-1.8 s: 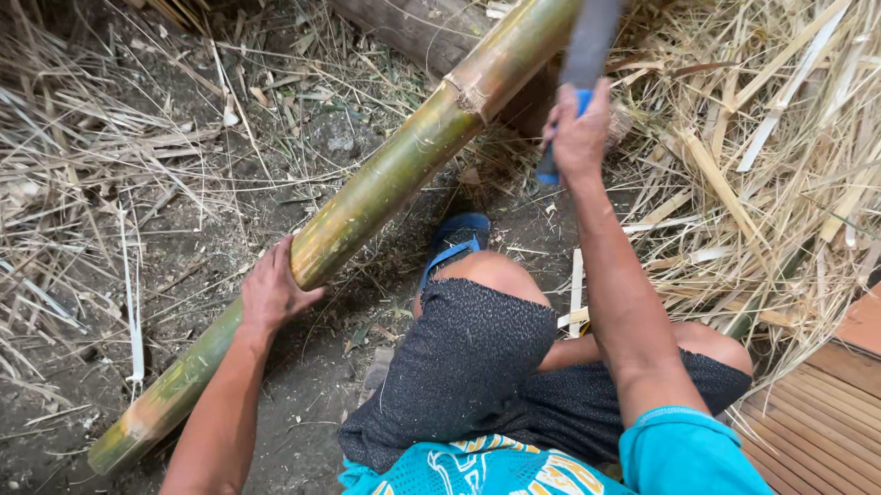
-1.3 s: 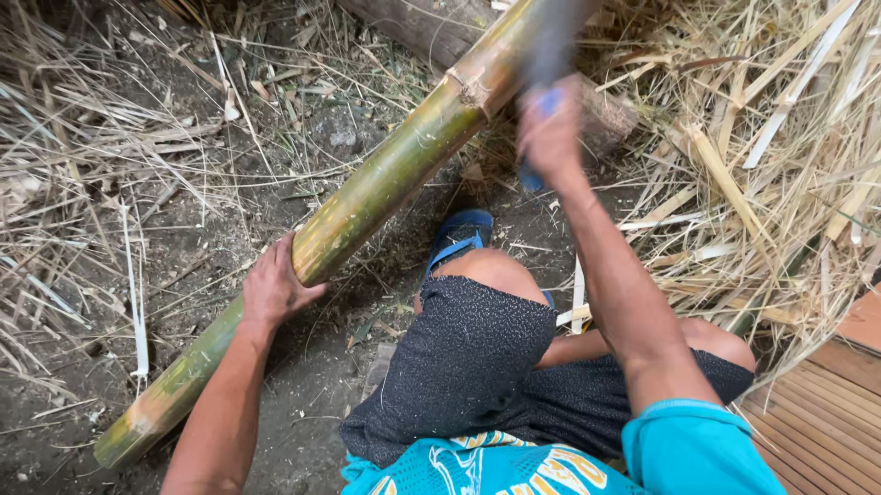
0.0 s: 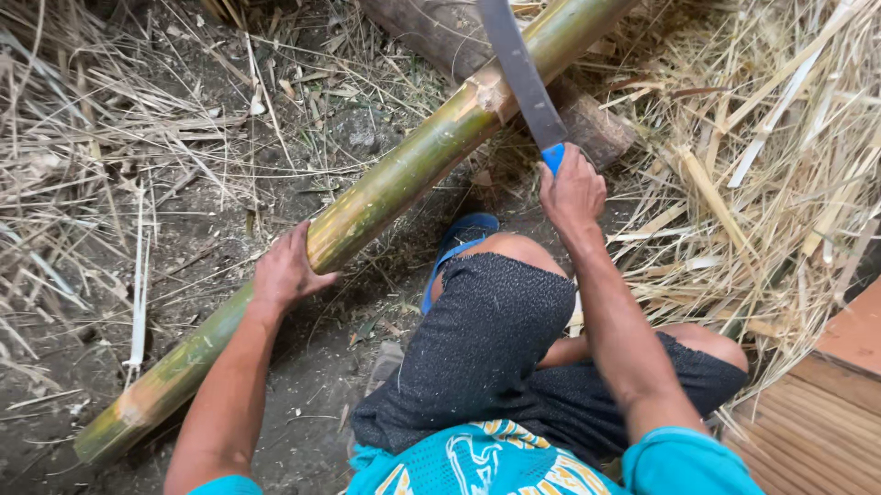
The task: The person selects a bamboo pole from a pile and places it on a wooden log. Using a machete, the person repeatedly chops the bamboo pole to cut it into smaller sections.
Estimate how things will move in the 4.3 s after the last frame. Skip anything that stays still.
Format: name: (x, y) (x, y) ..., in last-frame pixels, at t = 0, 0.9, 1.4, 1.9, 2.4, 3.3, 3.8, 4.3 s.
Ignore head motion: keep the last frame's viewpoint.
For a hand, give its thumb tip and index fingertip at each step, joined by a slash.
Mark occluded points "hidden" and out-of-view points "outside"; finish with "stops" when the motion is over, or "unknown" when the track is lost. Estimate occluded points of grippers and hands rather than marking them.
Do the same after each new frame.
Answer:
long green bamboo pole: (374, 198) (369, 196) (364, 197) (372, 196) (383, 191) (385, 204) (397, 205) (393, 208)
machete with blue handle: (529, 88) (565, 83) (559, 96) (769, 26) (529, 125) (586, 91) (586, 98) (550, 122)
left hand: (335, 280)/(301, 222) (338, 275)/(301, 220) (335, 278)/(300, 219) (334, 278)/(300, 218) (354, 267)/(331, 205) (367, 267)/(335, 211) (372, 271)/(342, 214) (373, 272)/(341, 217)
right hand: (535, 163)/(566, 140) (577, 160)/(586, 158) (542, 151)/(566, 147) (721, 59)/(732, 65) (540, 183)/(566, 183) (578, 148)/(587, 169) (579, 154)/(594, 175) (561, 169)/(582, 179)

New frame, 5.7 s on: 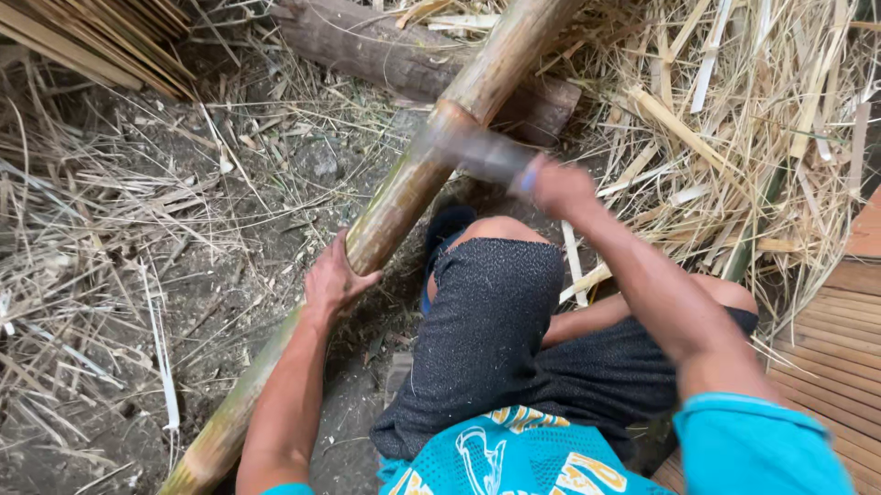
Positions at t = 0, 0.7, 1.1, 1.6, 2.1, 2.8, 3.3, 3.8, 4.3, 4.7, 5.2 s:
long green bamboo pole: (391, 214) (392, 218) (389, 217) (390, 219) (394, 217) (395, 229) (397, 229) (398, 232) (396, 230) (413, 229) (388, 197)
machete with blue handle: (496, 159) (518, 118) (508, 110) (578, 73) (501, 161) (474, 166) (481, 166) (474, 195) (506, 174) (514, 112) (488, 82)
left hand: (381, 279)/(343, 229) (382, 278)/(347, 232) (378, 276)/(345, 229) (380, 276)/(345, 228) (384, 278)/(350, 230) (390, 284)/(350, 236) (393, 288)/(354, 239) (397, 290)/(354, 242) (395, 289)/(353, 242) (387, 298)/(364, 245) (373, 268)/(328, 217)
right hand: (511, 191)/(540, 174) (540, 149)/(566, 155) (526, 149)/(551, 157) (581, 127)/(594, 148) (521, 198)/(548, 189) (523, 189)/(543, 187) (519, 197)/(545, 188) (516, 212)/(537, 200) (543, 189)/(567, 191) (487, 162)/(504, 172) (509, 129)/(531, 114)

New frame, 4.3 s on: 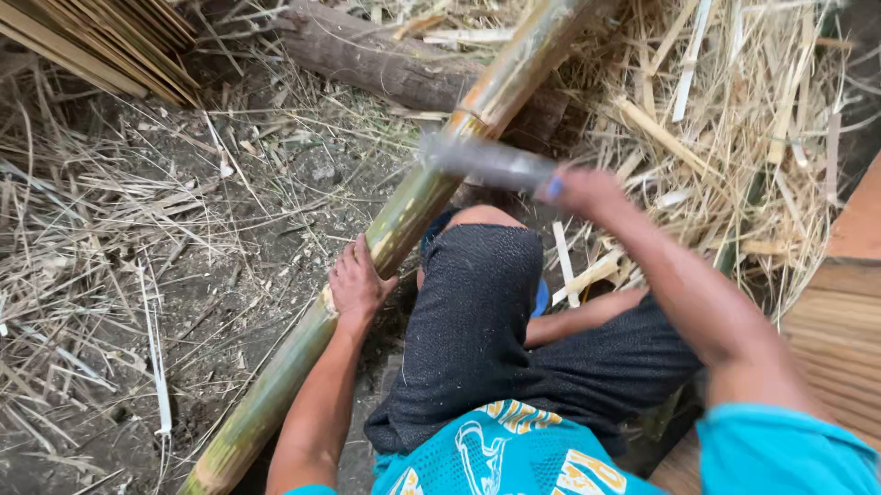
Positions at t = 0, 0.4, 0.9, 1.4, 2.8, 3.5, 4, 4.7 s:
long green bamboo pole: (399, 224) (416, 223) (391, 192) (389, 191) (385, 195) (383, 199) (382, 194) (400, 194)
machete with blue handle: (507, 168) (515, 109) (489, 79) (505, 114) (495, 145) (594, 62) (464, 184) (520, 103)
left hand: (397, 282)/(357, 235) (389, 290)/(368, 239) (376, 260)/(332, 211) (375, 250)/(336, 208) (375, 248)/(346, 213) (372, 255)/(341, 218) (370, 257)/(339, 211) (379, 260)/(346, 217)
right hand: (543, 182)/(566, 185) (489, 158)/(504, 168) (510, 124)/(531, 111) (518, 166)/(538, 166) (528, 161)/(547, 167) (582, 104)/(596, 120) (506, 184)/(527, 192) (537, 137)/(563, 142)

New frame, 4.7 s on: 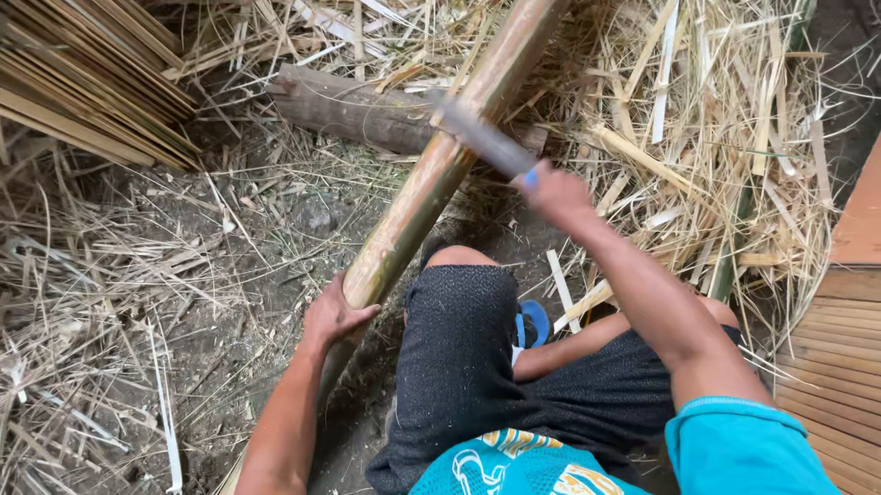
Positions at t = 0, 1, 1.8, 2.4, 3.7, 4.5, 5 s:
long green bamboo pole: (394, 243) (399, 252) (399, 256) (406, 253) (394, 238) (386, 251) (378, 254)
machete with blue handle: (498, 148) (529, 121) (477, 223) (546, 92) (541, 199) (444, 232) (489, 151)
left hand: (378, 311)/(344, 271) (390, 316)/(346, 273) (394, 321)/(354, 282) (394, 322)/(360, 285) (348, 368)/(316, 300) (390, 304)/(339, 266) (385, 305)/(340, 269)
right hand: (518, 180)/(545, 180) (540, 161)/(561, 173) (515, 235)/(537, 226) (562, 139)/(583, 162) (527, 249)/(545, 248) (496, 217)/(511, 210) (506, 193)/(528, 185)

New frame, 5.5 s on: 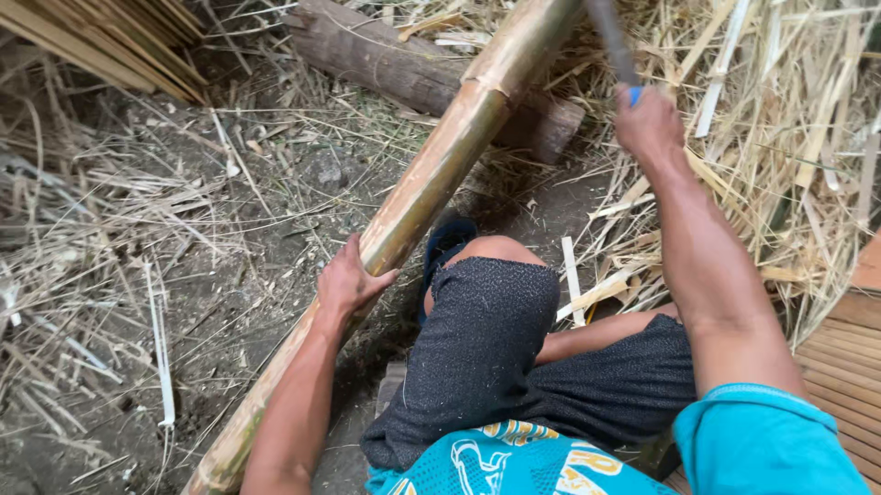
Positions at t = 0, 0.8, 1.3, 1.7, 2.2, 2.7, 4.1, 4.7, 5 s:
long green bamboo pole: (396, 226) (384, 227) (377, 234) (376, 232) (374, 227) (401, 237) (391, 236) (382, 231) (380, 229)
machete with blue handle: (617, 47) (501, 154) (536, 109) (433, 225) (476, 186) (639, 65) (575, 95) (484, 150) (551, 78)
left hand: (394, 278)/(353, 234) (382, 275)/(350, 235) (373, 275)/(343, 233) (361, 271)/(347, 234) (358, 270)/(344, 236) (364, 298)/(359, 272) (382, 288)/(344, 247) (368, 282)/(334, 241) (359, 279)/(329, 238)
right hand: (600, 103)/(617, 125) (538, 165)/(563, 175) (557, 152)/(575, 155) (493, 211)/(515, 197) (518, 197)/(537, 192) (639, 114)/(654, 122) (580, 141)/(597, 157) (519, 179)/(547, 176) (552, 133)/(575, 143)

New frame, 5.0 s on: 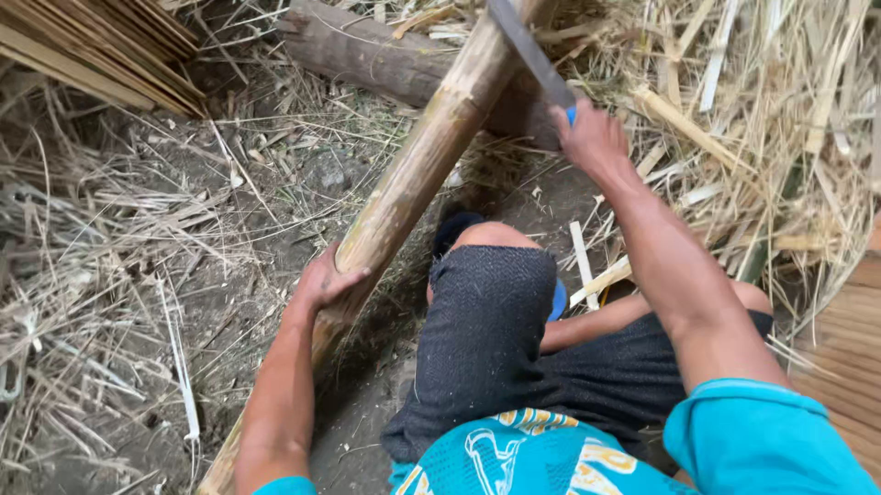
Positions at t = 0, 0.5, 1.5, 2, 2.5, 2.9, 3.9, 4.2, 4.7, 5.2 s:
long green bamboo pole: (380, 228) (377, 224) (368, 222) (374, 222) (391, 219) (390, 222) (376, 229) (370, 228) (379, 229) (405, 223)
machete with blue handle: (540, 66) (456, 188) (511, 102) (548, 69) (510, 105) (534, 70) (498, 95) (511, 105) (489, 125) (629, 54)
left hand: (361, 279)/(331, 240) (383, 267)/(331, 232) (366, 265)/(331, 235) (360, 264)/(335, 242) (393, 278)/(341, 235) (391, 275)/(340, 240) (375, 269)/(337, 235) (371, 271)/(332, 238) (365, 267)/(346, 249) (396, 277)/(361, 238)
right hand: (545, 121)/(569, 130) (512, 180)/(533, 175) (516, 151)/(541, 150) (546, 119)/(568, 126) (532, 148)/(558, 149) (547, 120)/(570, 135) (518, 134)/(543, 140) (525, 142)/(548, 139) (515, 162)/(545, 153) (616, 99)/(624, 124)

